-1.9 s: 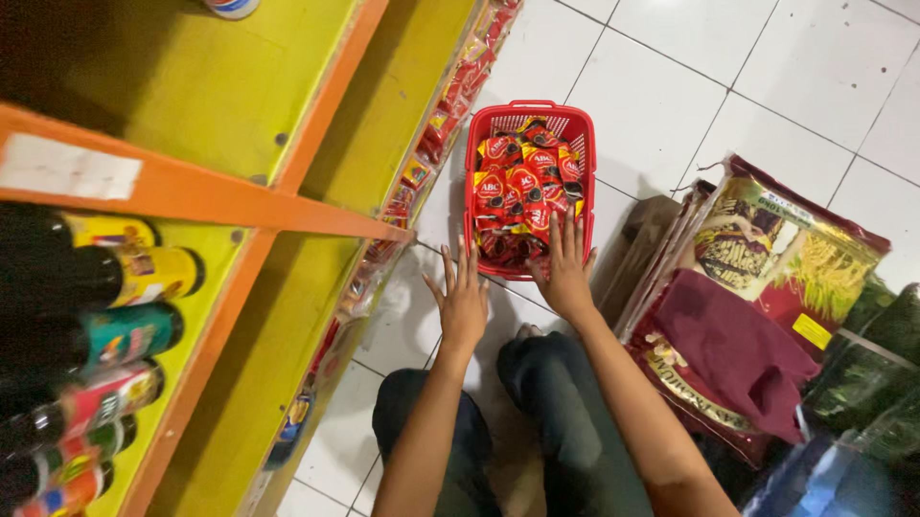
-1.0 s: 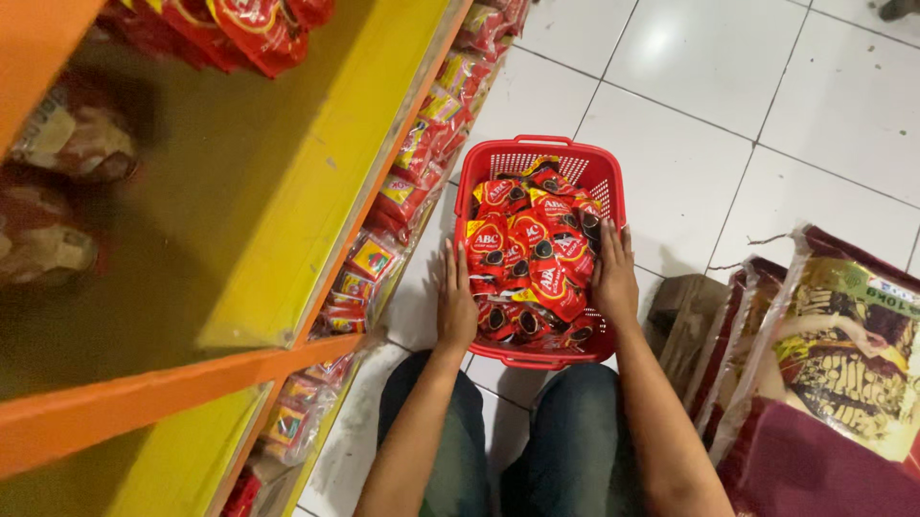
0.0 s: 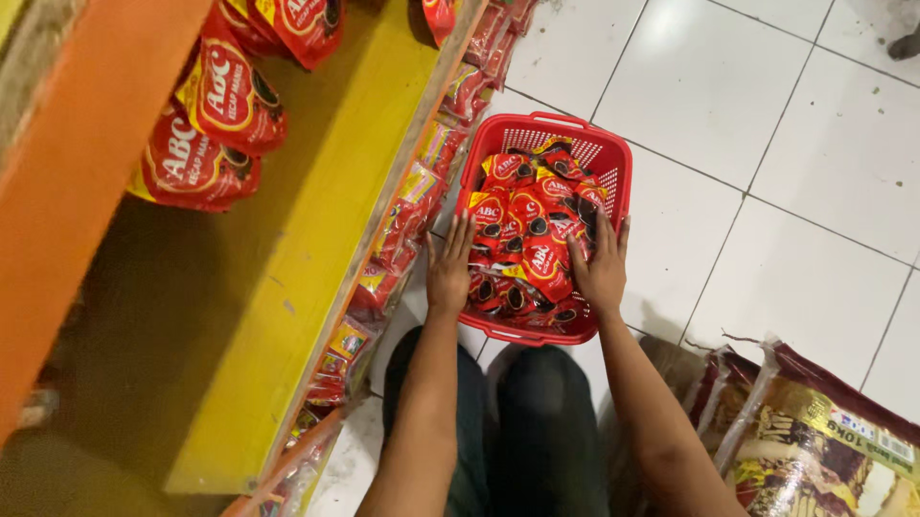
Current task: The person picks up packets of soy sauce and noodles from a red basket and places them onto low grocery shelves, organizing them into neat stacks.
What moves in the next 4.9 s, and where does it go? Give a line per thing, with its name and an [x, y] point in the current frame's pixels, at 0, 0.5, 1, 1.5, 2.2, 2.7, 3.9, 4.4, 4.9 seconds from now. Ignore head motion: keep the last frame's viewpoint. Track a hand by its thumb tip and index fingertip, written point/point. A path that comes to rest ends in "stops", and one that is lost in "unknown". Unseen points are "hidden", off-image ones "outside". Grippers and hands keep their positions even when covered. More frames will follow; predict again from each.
red plastic basket: [539, 230] [540, 223] [532, 248] stops
red ABC soy sauce pouch: [528, 210] [528, 210] [531, 222] [521, 263] [495, 311] [485, 291] [397, 51] [376, 28] [376, 28]
left hand: [452, 260]/[472, 217] [456, 252]/[479, 212] [490, 280]/[490, 241] [479, 301]/[470, 262] [482, 338]/[486, 288] [439, 326]/[444, 268] [409, 88]/[399, 94] [436, 116]/[363, 69] [511, 287]/[500, 249]
right hand: [568, 237]/[600, 204] [570, 233]/[606, 201] [506, 241]/[538, 219] [536, 280]/[539, 269] [513, 332]/[523, 299] [529, 321]/[528, 293] [421, 168]/[424, 102] [505, 182]/[521, 135] [537, 249]/[557, 216]

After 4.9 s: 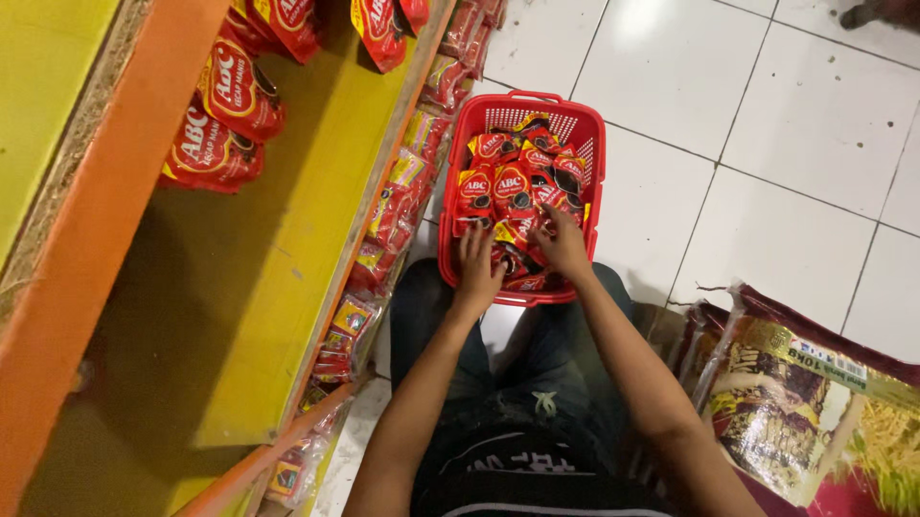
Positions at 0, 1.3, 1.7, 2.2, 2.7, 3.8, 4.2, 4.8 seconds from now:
red ABC soy sauce pouch: [512, 190] [511, 250] [484, 257] [453, 257] [404, 211] [366, 39] [349, 28] [349, 28]
left hand: [506, 262]/[493, 227] [479, 283]/[479, 252] [451, 269]/[460, 253] [446, 266]/[447, 247] [398, 209]/[398, 192] [372, 72]/[372, 71] [371, 58]/[374, 68] [496, 263]/[473, 222]
right hand: [526, 223]/[541, 192] [539, 271]/[538, 258] [518, 276]/[518, 258] [468, 253]/[469, 246] [436, 195]/[441, 193] [411, 91]/[416, 52] [421, 125]/[423, 87] [506, 233]/[525, 189]

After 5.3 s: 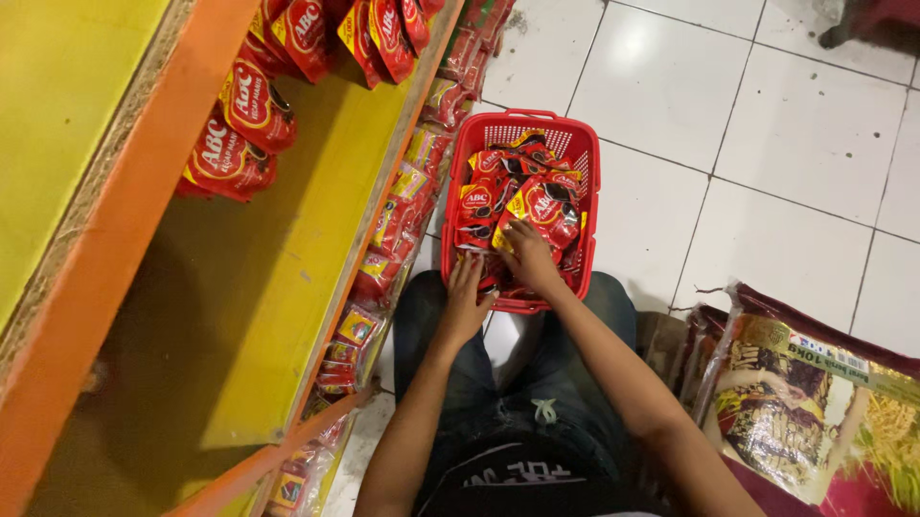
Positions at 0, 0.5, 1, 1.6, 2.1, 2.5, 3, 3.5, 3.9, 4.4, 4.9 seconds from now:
red ABC soy sauce pouch: hidden [487, 226] [485, 268] [455, 290] [429, 265] [396, 260] [334, 131] [347, 80] [349, 77] [335, 42] [335, 42]
left hand: [496, 292]/[480, 254] [472, 294]/[453, 265] [478, 279]/[484, 260] [448, 271]/[460, 260] [432, 273]/[434, 258] [398, 256]/[399, 251] [350, 150]/[345, 153] [352, 99]/[331, 96] [357, 98]/[341, 91] [389, 141]/[351, 114] [482, 262]/[465, 224]
right hand: [494, 249]/[498, 219] [497, 237]/[493, 228] [510, 306]/[514, 260] [491, 269]/[490, 267] [451, 255]/[456, 254] [429, 240]/[443, 252] [386, 138]/[392, 104] [382, 156]/[381, 122] [386, 136]/[388, 105] [497, 177]/[497, 153] [512, 226]/[515, 208]

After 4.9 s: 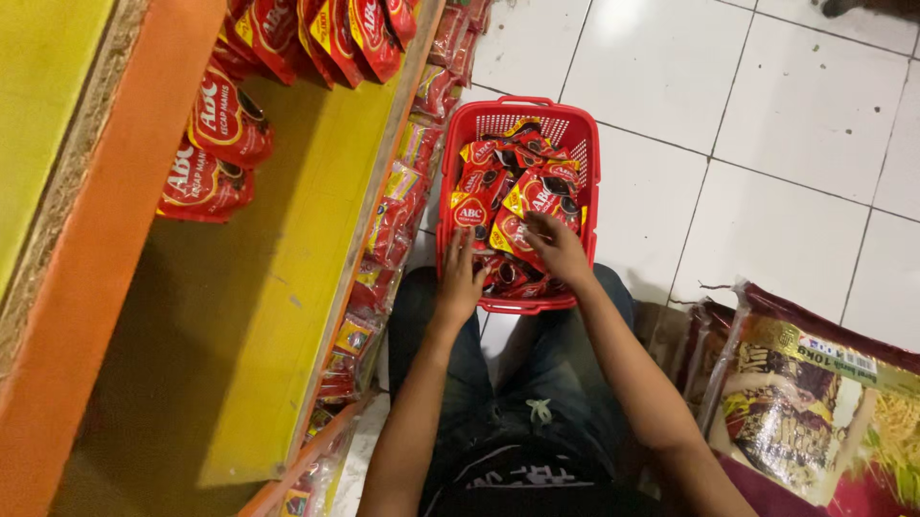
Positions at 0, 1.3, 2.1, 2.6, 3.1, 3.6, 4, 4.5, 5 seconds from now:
red ABC soy sauce pouch: [470, 217] [459, 266] [341, 178] [320, 127] [299, 106] stops
red ABC soy sauce pouch: hidden hidden hidden hidden hidden hidden [525, 174] [499, 240] [469, 280]
left hand: [488, 267]/[470, 227] [437, 268]/[445, 263] [339, 200]/[328, 201] [328, 151]/[299, 136] [364, 202]/[321, 174] [511, 236]/[496, 199] [498, 256]/[484, 226] [473, 249]/[477, 232] [453, 276]/[452, 252]
right hand: [521, 230]/[524, 209] [483, 238]/[481, 231] [381, 180]/[391, 138] [361, 172]/[342, 130] [482, 170]/[474, 145] [528, 186]/[543, 156] [527, 183]/[526, 172] [524, 273]/[529, 250] [507, 304]/[513, 285]

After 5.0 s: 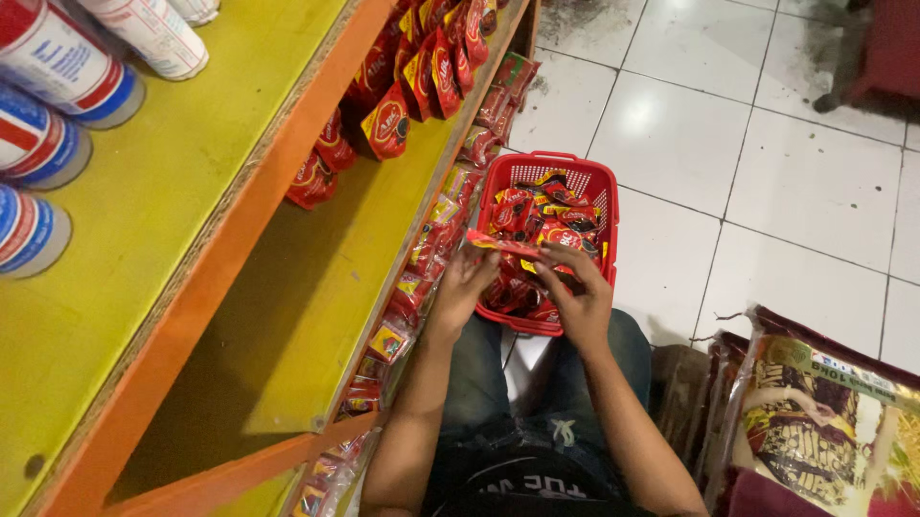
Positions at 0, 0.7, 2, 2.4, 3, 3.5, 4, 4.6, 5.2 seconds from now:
red ABC soy sauce pouch: [510, 248] [489, 256] [410, 131] [403, 137] [390, 116] stops
red ABC soy sauce pouch: hidden hidden hidden hidden hidden [580, 199] [557, 213] [530, 248] [497, 254]
left hand: [495, 255]/[493, 241] [481, 264]/[484, 251] [404, 159]/[384, 156] [400, 154]/[377, 145] [503, 213]/[499, 190] [539, 244]/[534, 221] [519, 231]/[532, 237] [510, 261]/[515, 241] [492, 251]/[493, 246]
right hand: [541, 272]/[545, 258] [501, 252]/[501, 249] [417, 159]/[422, 119] [410, 149]/[413, 108] [545, 218]/[555, 191] [569, 222]/[562, 203] [567, 231]/[562, 216] [554, 237]/[561, 225] [512, 251]/[511, 250]

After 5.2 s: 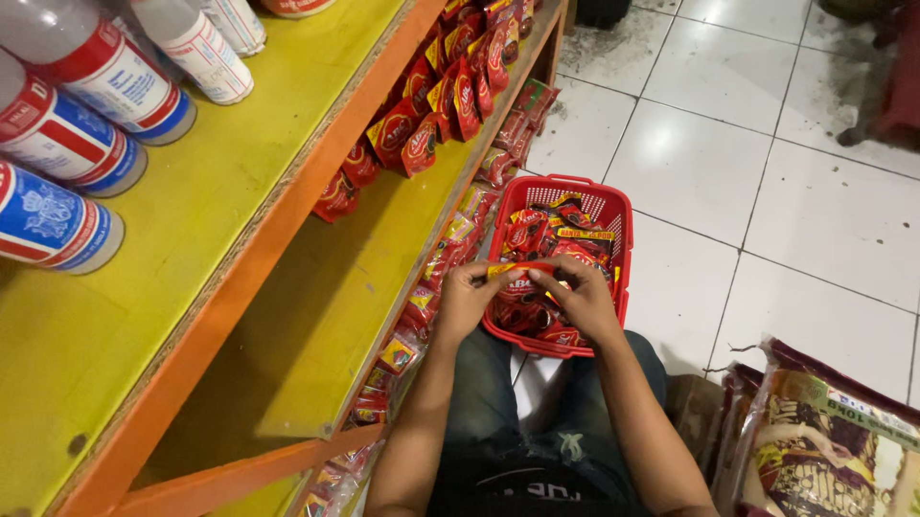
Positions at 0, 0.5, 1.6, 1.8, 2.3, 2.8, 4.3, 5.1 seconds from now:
red ABC soy sauce pouch: [520, 277] [499, 272] [433, 136] stops
red ABC soy sauce pouch: hidden hidden hidden hidden hidden [585, 233] [500, 239] [451, 142]
left hand: [514, 274]/[515, 269] [488, 262]/[491, 260] [435, 172]/[420, 161] [460, 189]/[426, 172] [550, 260]/[537, 233] [524, 266]/[530, 266] [485, 238]/[478, 232] [439, 148]/[437, 141]
right hand: [534, 275]/[533, 274] [520, 272]/[520, 272] [446, 191]/[446, 153] [462, 209]/[459, 170] [582, 226]/[586, 213] [588, 239]/[588, 239] [525, 237]/[524, 232] [451, 182]/[463, 137]

